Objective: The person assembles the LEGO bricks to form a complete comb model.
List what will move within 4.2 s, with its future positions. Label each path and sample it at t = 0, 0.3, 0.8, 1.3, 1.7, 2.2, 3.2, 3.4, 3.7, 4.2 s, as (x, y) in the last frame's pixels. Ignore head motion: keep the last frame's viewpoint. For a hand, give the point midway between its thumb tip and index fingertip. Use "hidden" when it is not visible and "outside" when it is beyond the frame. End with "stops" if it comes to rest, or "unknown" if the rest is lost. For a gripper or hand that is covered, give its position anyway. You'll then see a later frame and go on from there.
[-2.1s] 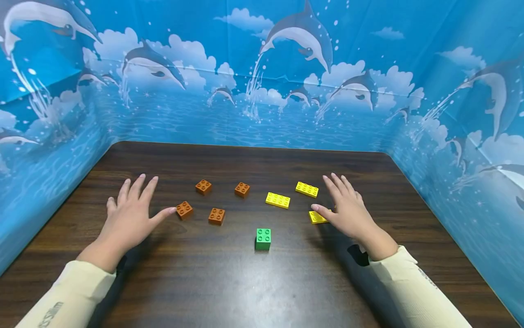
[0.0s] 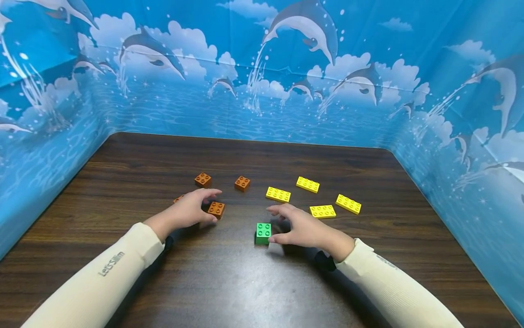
brown 2x2 LEGO brick: (216, 210) (216, 210) (216, 210) (217, 209) (226, 199) (239, 200) (258, 215) (260, 217) (262, 220) (264, 223)
left hand: (213, 205) (211, 207) (211, 209) (211, 208) (220, 200) (234, 201) (252, 217) (254, 220) (256, 223) (257, 226)
right hand: (262, 224) (258, 230) (258, 235) stops

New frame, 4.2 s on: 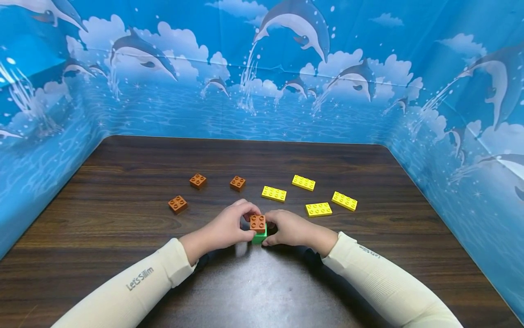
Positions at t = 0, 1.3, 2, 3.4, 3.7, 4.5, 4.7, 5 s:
right hand: (255, 237) (255, 238) (255, 238) (256, 230) (256, 230) (256, 229) (263, 221) (278, 209)

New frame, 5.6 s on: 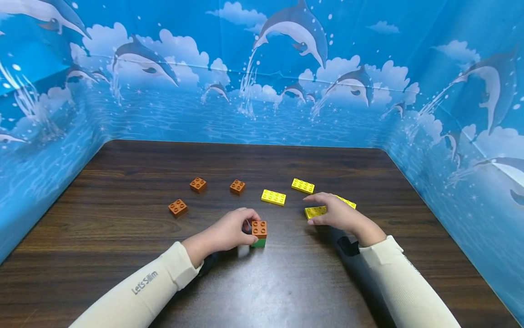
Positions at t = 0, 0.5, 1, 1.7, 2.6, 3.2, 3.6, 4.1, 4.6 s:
yellow 2x4 LEGO plate: (317, 212) (316, 211) (316, 212) (300, 208) (278, 216) (270, 221) (266, 224) stops
right hand: (300, 212) (306, 213) (309, 214) (292, 211) (269, 219) (261, 225) (257, 228) stops

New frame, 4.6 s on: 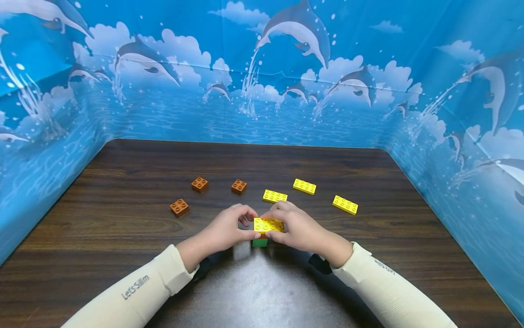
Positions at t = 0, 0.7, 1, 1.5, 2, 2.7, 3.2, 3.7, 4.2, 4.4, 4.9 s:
brown 2x2 LEGO brick: (179, 207) (179, 207) (179, 207) (179, 207) (179, 207) (179, 207) (179, 207) (178, 207) (180, 206) (182, 204) (189, 198)
left hand: (254, 227) (253, 230) (252, 232) (252, 231) (218, 199) (177, 192) (175, 205) (174, 209) (174, 207) (177, 204) (186, 198)

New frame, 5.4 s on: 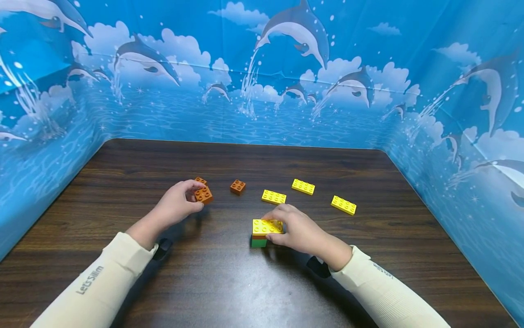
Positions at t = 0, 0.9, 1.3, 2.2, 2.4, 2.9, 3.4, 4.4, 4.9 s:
brown 2x2 LEGO brick: (203, 195) (231, 201) (245, 210) (259, 220) stops
left hand: (197, 196) (224, 203) (238, 212) (251, 224) stops

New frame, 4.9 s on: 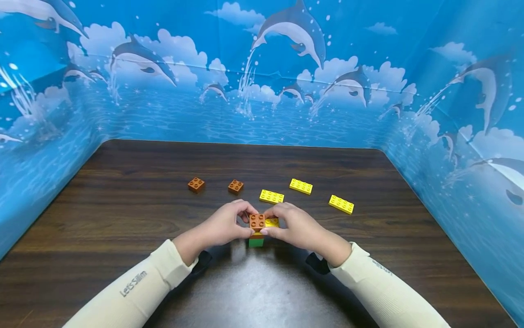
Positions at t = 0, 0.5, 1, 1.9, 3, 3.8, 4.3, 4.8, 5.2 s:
yellow 2x4 LEGO plate: (341, 204) (341, 204) (341, 204) (341, 204) (336, 200) (303, 196) (281, 198) (266, 213) (261, 217)
right hand: (257, 226) (279, 211) (308, 195) (327, 198) (331, 199) (298, 197) (279, 201) (263, 215) (258, 219)

